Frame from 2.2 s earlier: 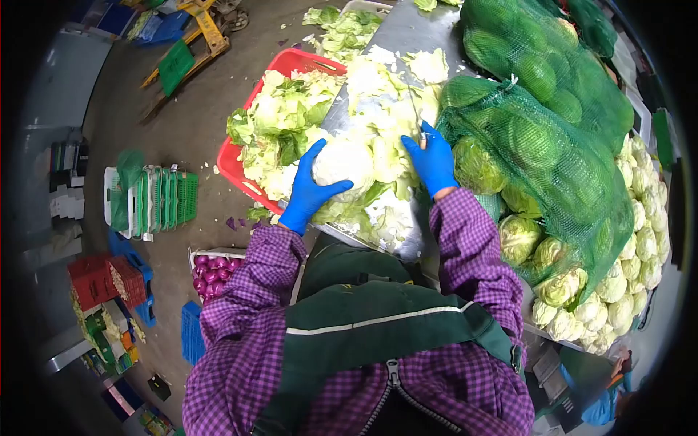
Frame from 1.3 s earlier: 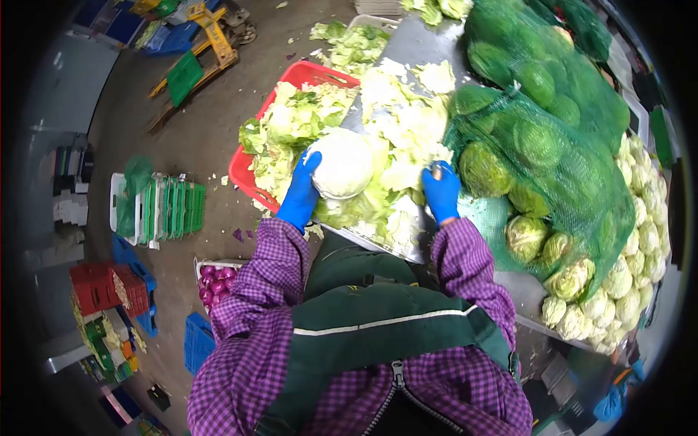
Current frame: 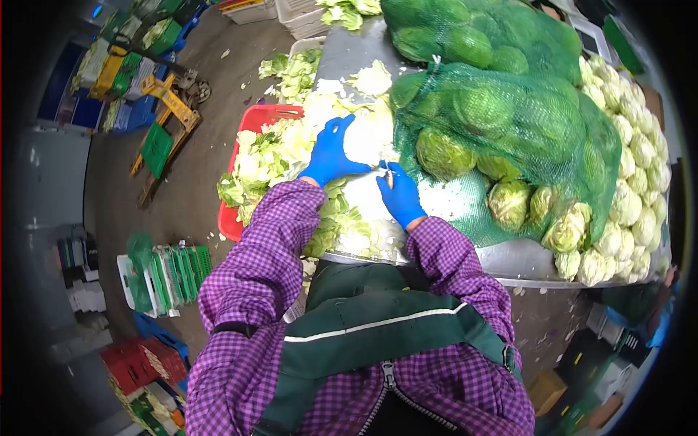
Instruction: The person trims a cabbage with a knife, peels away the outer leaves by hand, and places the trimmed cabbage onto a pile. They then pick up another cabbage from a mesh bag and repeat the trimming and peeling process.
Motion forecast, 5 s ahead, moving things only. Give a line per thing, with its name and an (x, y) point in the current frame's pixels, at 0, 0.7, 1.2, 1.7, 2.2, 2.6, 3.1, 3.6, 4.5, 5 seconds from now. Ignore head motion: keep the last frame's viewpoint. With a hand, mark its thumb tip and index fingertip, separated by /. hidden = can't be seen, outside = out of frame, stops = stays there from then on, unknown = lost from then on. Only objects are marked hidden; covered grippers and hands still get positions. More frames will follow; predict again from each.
pale white cabbage: (365, 140) (366, 141) (322, 180) (307, 173) (307, 207) (301, 210) (298, 211) (297, 209) (297, 215) (300, 219)
knife with wooden handle: (380, 167) (355, 151) (338, 140) (308, 168) (368, 141) (302, 205) (297, 206) (291, 197) (316, 159) (319, 161)
left hand: (368, 169)/(351, 117) (372, 169)/(350, 120) (343, 204)/(292, 167) (326, 190)/(289, 158) (312, 238)/(295, 176) (316, 225)/(278, 201) (309, 226)/(278, 200) (309, 227)/(278, 198) (313, 223)/(272, 205) (315, 249)/(289, 206)
right hand: (377, 179)/(383, 166) (381, 161)/(385, 158) (340, 170)/(344, 152) (326, 180)/(320, 152) (368, 156)/(368, 156) (323, 210)/(307, 180) (317, 214)/(298, 187) (314, 208)/(295, 186) (320, 187)/(322, 185) (311, 176)/(312, 175)

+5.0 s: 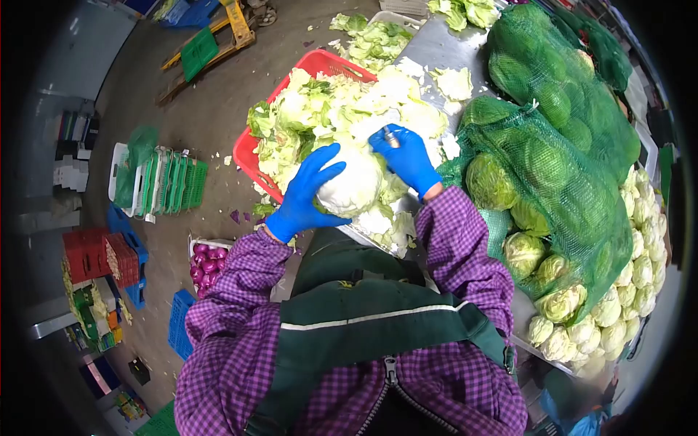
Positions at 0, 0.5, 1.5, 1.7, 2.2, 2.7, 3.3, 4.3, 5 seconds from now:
pale white cabbage: (349, 182) (328, 169) (319, 159) (331, 159) (360, 168) (371, 155) (373, 147) (343, 173) (364, 149)
knife with wooden handle: (388, 134) (404, 135) (403, 126) (377, 133) (379, 153) (387, 150) (381, 147) (366, 154) (383, 166)
left hand: (347, 218)/(346, 164) (327, 187)/(301, 144) (321, 171)/(320, 141) (289, 144)/(330, 134) (370, 199)/(336, 141) (376, 178)/(353, 127) (381, 169)/(356, 123) (348, 192)/(323, 150) (365, 177)/(356, 122)
right hand: (374, 144)/(373, 144) (390, 159)/(391, 160) (384, 151)/(384, 142) (360, 173)/(367, 147) (373, 175)/(385, 158) (389, 181)/(403, 146) (392, 167)/(402, 138) (364, 174)/(375, 151) (382, 175)/(395, 146)

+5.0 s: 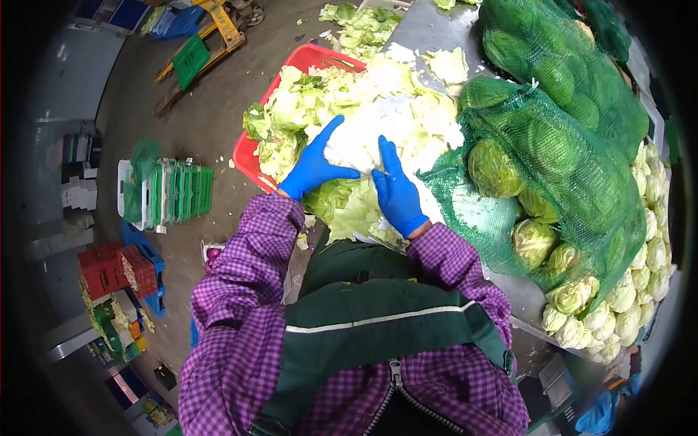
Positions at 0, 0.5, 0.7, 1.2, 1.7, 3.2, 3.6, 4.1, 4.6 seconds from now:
pale white cabbage: (354, 147) (364, 153) (354, 154) (346, 144) (364, 132) (350, 171) (346, 170) (350, 177) (349, 181)
knife with wooden handle: (376, 163) (385, 141) (389, 133) (397, 112) (374, 139) (408, 120) (393, 149) (383, 149) (363, 162)
left hand: (358, 177)/(344, 119) (374, 185)/(344, 132) (367, 180)/(334, 129) (356, 164)/(324, 136) (374, 158)/(348, 102) (356, 183)/(334, 161) (353, 196)/(322, 151) (358, 204)/(336, 162) (359, 205)/(334, 162)
right hand: (376, 172)/(387, 140) (390, 140)/(397, 123) (380, 164)/(391, 131) (398, 136)/(409, 118) (384, 154)/(397, 121) (387, 142)/(393, 147) (374, 160)/(378, 154) (365, 161)/(371, 154) (375, 182)/(380, 151)

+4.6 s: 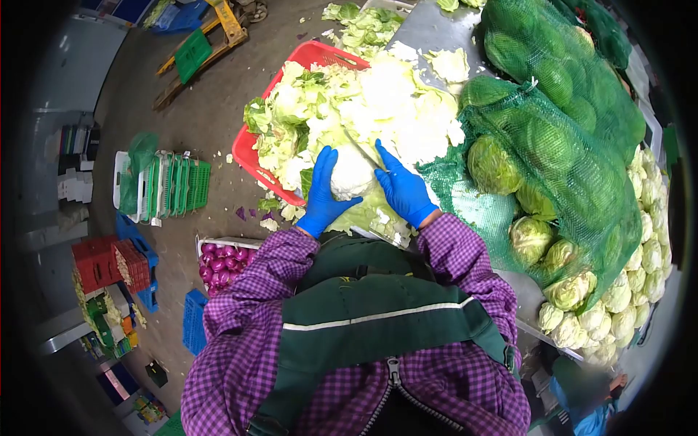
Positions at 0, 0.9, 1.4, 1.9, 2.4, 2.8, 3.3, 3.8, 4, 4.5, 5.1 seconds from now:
pale white cabbage: (351, 172) (348, 174) (353, 175) (351, 179) (342, 167) (352, 160) (377, 153) (391, 138) (397, 142) (356, 149) (328, 143)
knife with wooden handle: (365, 154) (356, 162) (383, 144) (424, 119) (388, 137) (382, 148) (399, 161) (399, 136) (405, 145) (390, 135) (393, 102)
left hand: (360, 197)/(337, 153) (360, 197)/(334, 156) (360, 203)/(334, 156) (356, 208)/(328, 154) (348, 199)/(316, 143) (356, 185)/(327, 132) (392, 174)/(361, 128) (403, 158)/(369, 115) (404, 165)/(378, 117) (364, 177)/(327, 133) (311, 158)/(310, 131)
right hand: (377, 173)/(382, 143) (368, 179)/(371, 147) (369, 152)/(376, 135) (409, 133)/(411, 135) (374, 172)/(380, 143) (379, 170)/(380, 151) (406, 185)/(411, 165) (416, 158)/(419, 151) (418, 167)/(420, 162) (377, 155)/(379, 152) (379, 136)/(378, 118)

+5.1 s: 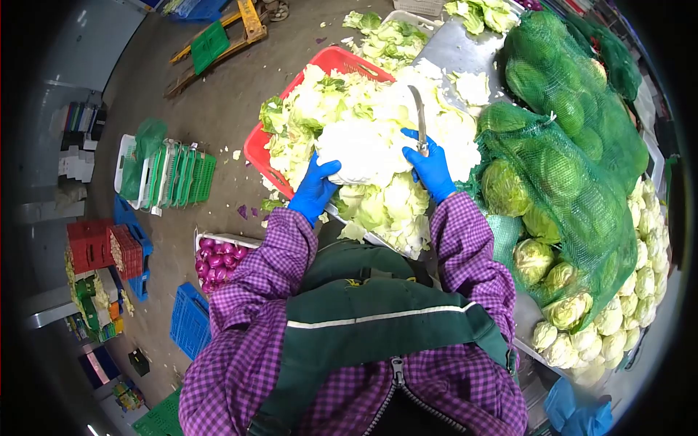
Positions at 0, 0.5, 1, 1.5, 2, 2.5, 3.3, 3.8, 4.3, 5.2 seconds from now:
pale white cabbage: (353, 152) (367, 169) (372, 173) (347, 179) (353, 179) (345, 162) (338, 155) (343, 153) (350, 153) (343, 161)
knife with wooden handle: (421, 119) (404, 110) (405, 135) (428, 114) (427, 117) (387, 113) (400, 148) (411, 128) (419, 141) (399, 154)
left hand: (337, 164)/(335, 138) (362, 197)/(363, 136) (368, 197)/(365, 148) (346, 185)/(337, 161) (354, 205)/(341, 152) (317, 171)/(328, 138) (321, 173)/(319, 130) (349, 192)/(320, 118) (358, 194)/(335, 121) (309, 156)/(327, 142)
right hand: (405, 150)/(404, 133) (391, 138)/(389, 130) (401, 147)/(403, 133) (422, 139)/(427, 125) (405, 137)/(411, 147) (372, 153)/(379, 129) (379, 162)/(383, 139) (394, 145)/(395, 135) (395, 150)/(398, 138) (381, 164)/(384, 146)

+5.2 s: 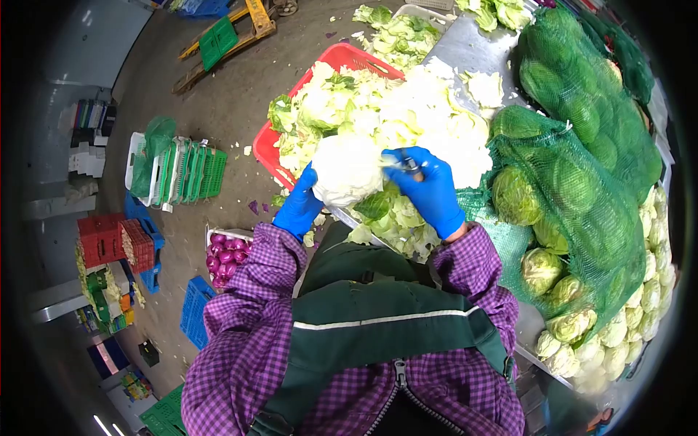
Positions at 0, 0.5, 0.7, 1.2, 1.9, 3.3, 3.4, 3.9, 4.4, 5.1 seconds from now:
pale white cabbage: (348, 169) (337, 177) (331, 171) (350, 193) (354, 163) (358, 155) (358, 155) (350, 148) (334, 142) (392, 213)
knife with wooden handle: (406, 165) (411, 147) (401, 165) (445, 117) (439, 144) (457, 148) (441, 137) (414, 144) (432, 138) (460, 221)
left hand: (312, 166)/(333, 148) (289, 156)/(335, 146) (289, 154)/(337, 143) (297, 171)/(341, 166) (315, 148)/(345, 143) (350, 182)/(327, 122) (321, 165)/(338, 131) (304, 142)/(336, 131) (304, 142)/(336, 126) (368, 250)/(384, 142)
right hand: (387, 174)/(390, 155) (409, 180)/(413, 150) (375, 191)/(390, 152) (418, 145)/(418, 140) (415, 171)/(424, 148) (432, 161)/(436, 149) (417, 164)/(424, 148) (382, 175)/(385, 162) (399, 167)/(403, 154) (457, 207)/(438, 203)

